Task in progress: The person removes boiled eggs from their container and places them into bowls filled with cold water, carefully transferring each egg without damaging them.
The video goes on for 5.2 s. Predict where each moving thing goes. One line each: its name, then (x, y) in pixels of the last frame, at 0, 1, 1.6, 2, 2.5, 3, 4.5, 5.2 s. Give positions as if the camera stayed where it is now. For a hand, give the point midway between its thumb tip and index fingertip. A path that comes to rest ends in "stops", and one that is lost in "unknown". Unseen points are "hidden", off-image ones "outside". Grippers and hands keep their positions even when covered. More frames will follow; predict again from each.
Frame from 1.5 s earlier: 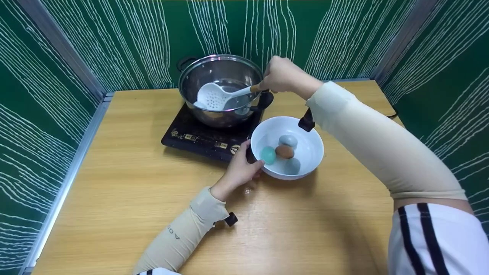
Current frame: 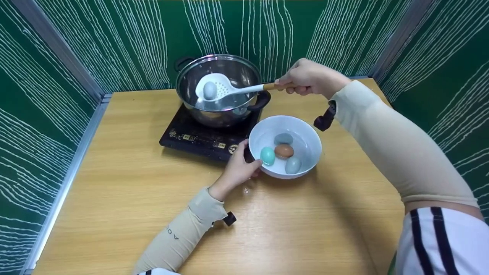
white slotted spoon with wooden handle: (238, 90) (258, 79) (270, 76) (277, 76) (288, 74) (297, 73) (319, 88) (323, 104)
pale blue-grey egg: (209, 90) (231, 75) (242, 72) (248, 71) (258, 67) (269, 67) (287, 85) (290, 105)
right hand: (286, 85) (306, 78) (322, 77) (330, 77) (344, 75) (355, 75) (384, 89) (386, 101)

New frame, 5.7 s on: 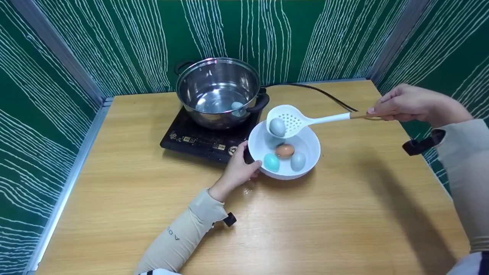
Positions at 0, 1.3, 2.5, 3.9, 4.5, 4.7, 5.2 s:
white slotted spoon with wooden handle: (316, 120) (311, 112) (304, 59) (261, 68) (256, 68) (255, 67) (253, 72)
pale blue-grey egg: (277, 127) (266, 157) stops
right hand: (376, 114) (368, 105) (362, 59) (304, 68) (296, 68) (296, 68) (291, 72)

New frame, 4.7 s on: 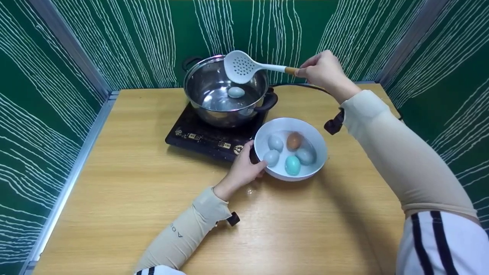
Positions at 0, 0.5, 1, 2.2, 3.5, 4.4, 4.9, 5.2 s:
white slotted spoon with wooden handle: (264, 66) (262, 71) (253, 82) (239, 102) (247, 94) (272, 86) (285, 85) (292, 82)
pale blue-grey egg: (236, 92) (236, 92) (225, 103) (207, 105) (214, 91) (240, 79) (252, 76) (258, 73)
right hand: (306, 69) (301, 72) (295, 78) (288, 91) (300, 92) (326, 89) (341, 90) (351, 90)

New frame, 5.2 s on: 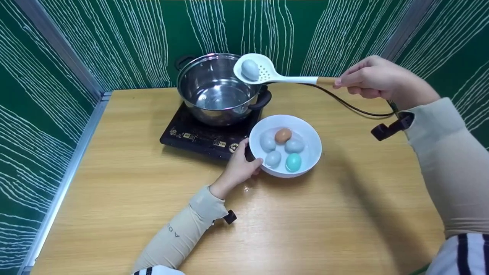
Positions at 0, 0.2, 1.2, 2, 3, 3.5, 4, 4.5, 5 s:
white slotted spoon with wooden handle: (284, 79) (289, 77) (318, 88) (319, 114) (306, 127) (305, 119) (315, 108) (323, 98) (325, 85)
pale blue-grey egg: (250, 70) (254, 68) (281, 81) (280, 117) (271, 143) (268, 156) stops
right hand: (343, 85) (348, 84) (380, 96) (384, 116) (365, 123) (366, 118) (373, 112) (382, 106) (377, 102)

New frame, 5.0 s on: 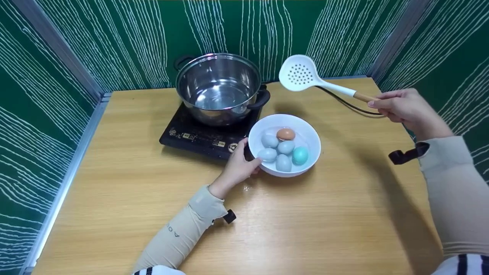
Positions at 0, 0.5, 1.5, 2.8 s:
white slotted spoon with wooden handle: (324, 84) (319, 84) (316, 107) (313, 111)
right hand: (376, 100) (357, 106) (338, 127) (331, 136)

